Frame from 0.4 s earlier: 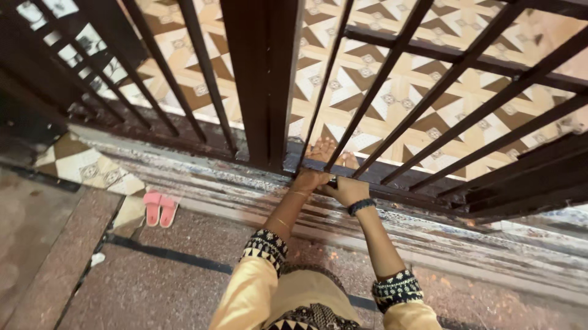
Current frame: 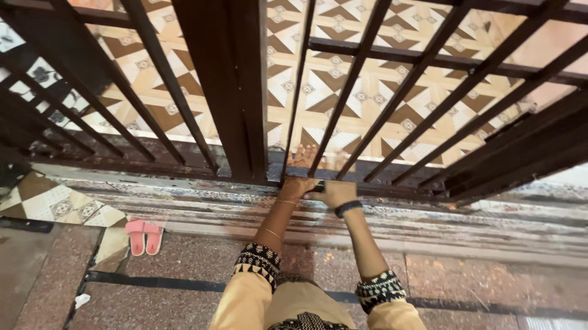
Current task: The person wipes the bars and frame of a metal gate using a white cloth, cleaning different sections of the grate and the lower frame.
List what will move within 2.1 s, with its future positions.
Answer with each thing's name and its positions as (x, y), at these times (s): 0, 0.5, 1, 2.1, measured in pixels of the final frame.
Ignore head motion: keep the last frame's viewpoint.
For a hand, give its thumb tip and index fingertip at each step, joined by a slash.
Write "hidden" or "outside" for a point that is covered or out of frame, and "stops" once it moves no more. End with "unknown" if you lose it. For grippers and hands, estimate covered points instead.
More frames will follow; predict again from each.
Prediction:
small white cloth: hidden hidden (349, 190) (306, 194)
left hand: (321, 168)/(313, 153) (321, 165)/(316, 152) (321, 166)/(317, 154) (278, 166)/(273, 152)
right hand: (308, 196)/(323, 172) (316, 191)/(339, 174) (348, 199)/(353, 176) (319, 188)/(311, 178)

